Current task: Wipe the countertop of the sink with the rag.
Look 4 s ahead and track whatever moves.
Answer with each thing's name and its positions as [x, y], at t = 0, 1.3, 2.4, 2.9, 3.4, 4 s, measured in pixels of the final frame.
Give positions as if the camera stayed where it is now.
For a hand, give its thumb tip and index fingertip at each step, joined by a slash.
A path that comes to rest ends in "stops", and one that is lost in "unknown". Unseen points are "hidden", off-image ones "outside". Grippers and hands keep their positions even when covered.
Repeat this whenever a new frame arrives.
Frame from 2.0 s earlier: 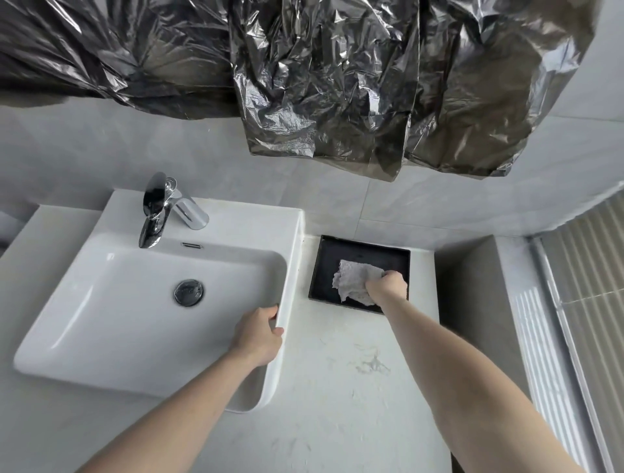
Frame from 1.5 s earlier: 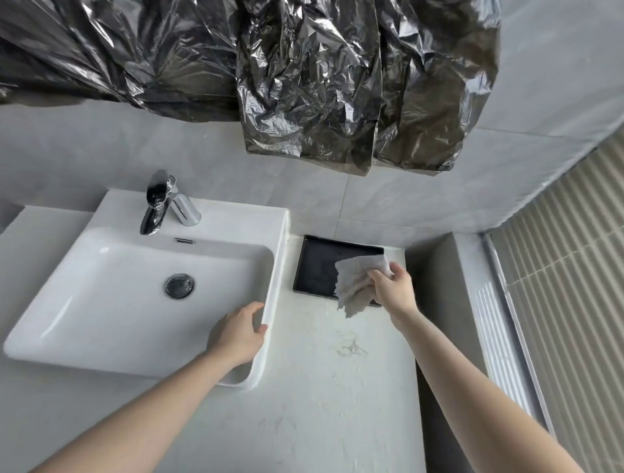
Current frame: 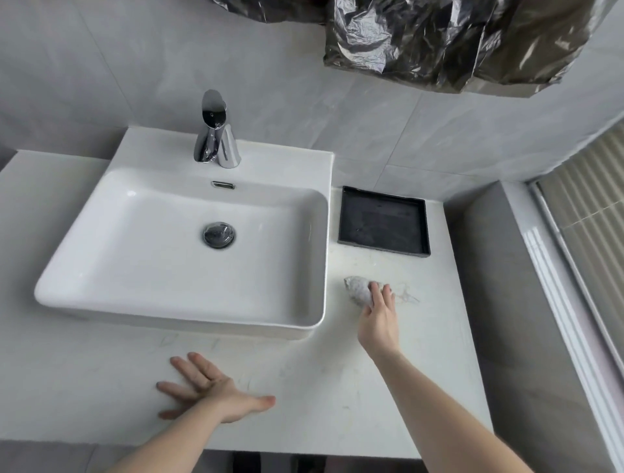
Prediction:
light grey rag: [362, 291] [385, 272] [409, 280] [330, 290] [457, 304] [345, 314]
left hand: [284, 390]/[186, 365] [286, 397]/[195, 359] [285, 400]/[195, 361] [286, 402]/[197, 361] [286, 401]/[196, 361] [290, 406]/[200, 360]
right hand: [373, 306]/[373, 285] [387, 284]/[388, 263] [413, 296]/[413, 276] [342, 300]/[335, 280] [462, 317]/[464, 299] [340, 330]/[339, 303]

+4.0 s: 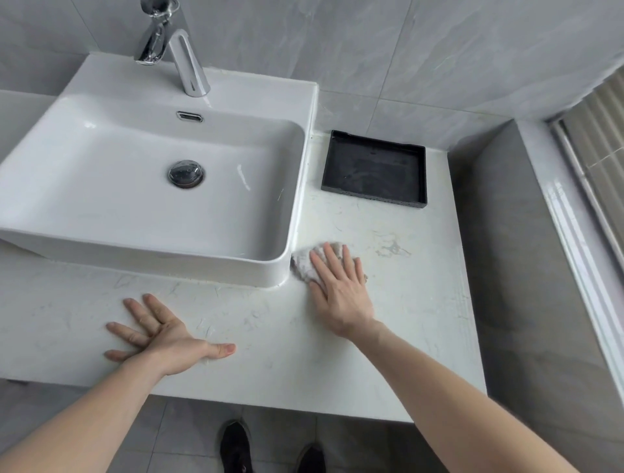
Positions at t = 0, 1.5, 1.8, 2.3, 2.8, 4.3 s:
light grey rag: [322, 263] [385, 281] [322, 294] [442, 304] [380, 336] [386, 357]
right hand: [314, 280]/[316, 251] [387, 297]/[386, 270] [314, 309]/[321, 276] [455, 313]/[455, 291] [382, 351]/[388, 315] [389, 378]/[391, 341]

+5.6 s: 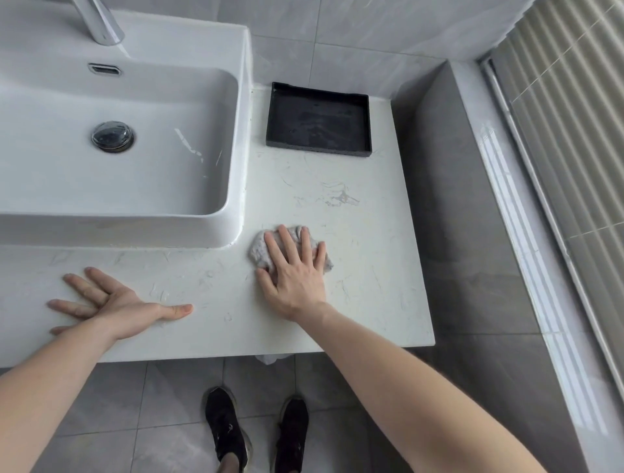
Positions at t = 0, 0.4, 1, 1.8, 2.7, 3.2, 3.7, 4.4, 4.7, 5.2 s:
light grey rag: [285, 250] [337, 239] [363, 284] [300, 298] [323, 293] [200, 302] [177, 297] [18, 319] [153, 283] [107, 294]
left hand: [204, 312]/[101, 276] [203, 312]/[102, 275] [200, 310]/[100, 276] [187, 308]/[91, 278] [187, 302]/[86, 274] outside outside outside stops
right hand: [262, 269]/[270, 236] [319, 250]/[331, 221] [342, 294]/[361, 266] [286, 312]/[302, 280] [306, 304]/[331, 279] [180, 318]/[209, 286] [174, 319]/[185, 287] [20, 358]/[5, 305] [166, 303]/[159, 272] [85, 323]/[112, 279]

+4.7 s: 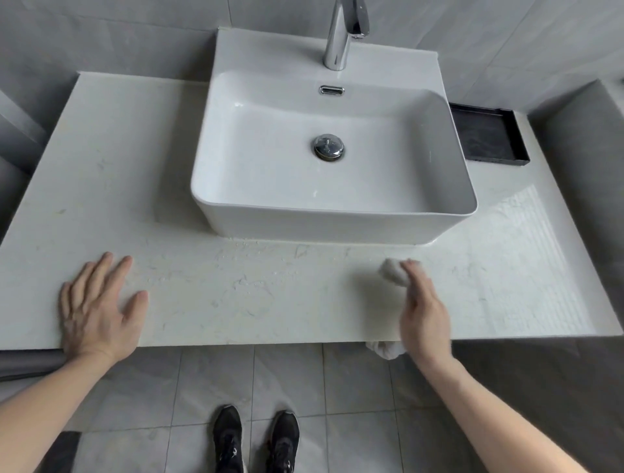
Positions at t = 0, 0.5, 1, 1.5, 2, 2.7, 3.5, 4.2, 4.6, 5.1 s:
light grey rag: [398, 273] [356, 283] [261, 299] [406, 263] [267, 300] [384, 251] [361, 258] [225, 261] [253, 274] [231, 274]
left hand: [139, 294]/[125, 262] [138, 295]/[125, 261] [138, 296]/[125, 262] [140, 295]/[125, 262] [139, 296]/[126, 262] [139, 295]/[126, 262] [137, 295]/[123, 262] [139, 296]/[125, 263] [134, 295]/[128, 263] [2, 259]/outside
right hand: [414, 291]/[408, 264] [342, 307]/[353, 270] [288, 335]/[260, 289] [390, 280]/[403, 252] [282, 323]/[259, 291] [364, 260]/[388, 250] [360, 283]/[364, 253] [215, 308]/[212, 259] [276, 306]/[262, 269] [212, 300]/[227, 267]

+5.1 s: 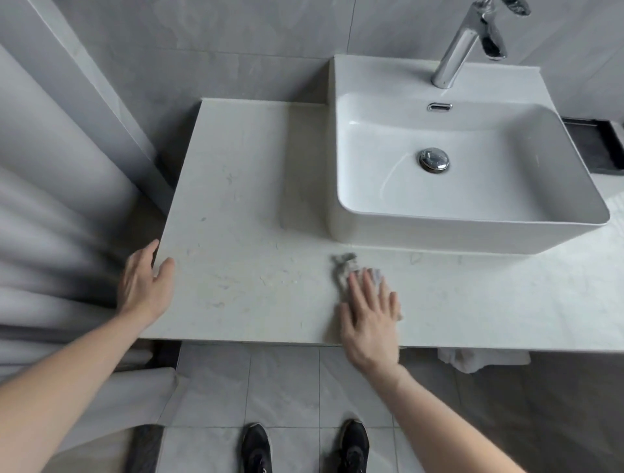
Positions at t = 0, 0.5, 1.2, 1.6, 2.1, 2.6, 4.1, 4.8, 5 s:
light grey rag: [361, 278] [327, 296] [259, 284] [228, 317] [362, 281] [190, 321] [325, 255] [202, 305] [289, 283]
left hand: [168, 259]/[155, 244] [160, 259]/[161, 265] [159, 260]/[171, 275] [158, 258]/[171, 271] [159, 258]/[171, 272] [160, 257]/[170, 265] stops
right hand: [345, 302]/[354, 271] [355, 322]/[334, 288] [251, 305]/[266, 271] [263, 343]/[238, 304] [346, 296]/[365, 268] [209, 341]/[187, 309] [329, 279]/[334, 252] [225, 329]/[205, 293] [300, 307]/[295, 272]

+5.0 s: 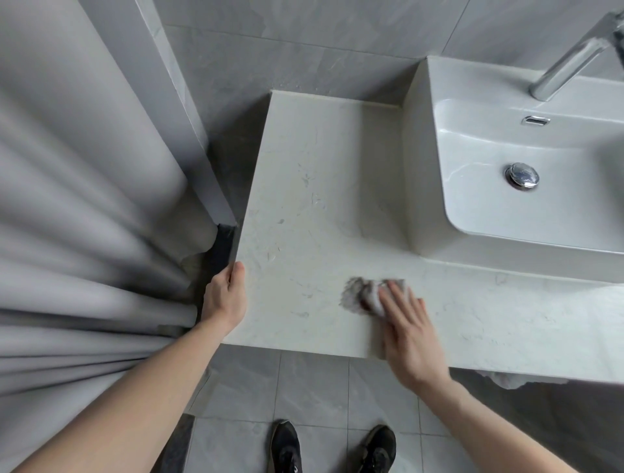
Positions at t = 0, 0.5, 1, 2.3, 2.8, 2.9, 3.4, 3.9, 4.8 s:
light grey rag: [373, 296] [304, 263] [365, 250] [353, 210] [254, 235] [293, 215] [323, 193] [290, 198] [249, 220]
right hand: [385, 323]/[382, 286] [298, 288]/[298, 253] [384, 268]/[377, 242] [347, 224]/[353, 202] [272, 248]/[248, 232] [310, 234]/[290, 211] [316, 210]/[318, 188] [301, 206]/[287, 196] [254, 239]/[240, 215]

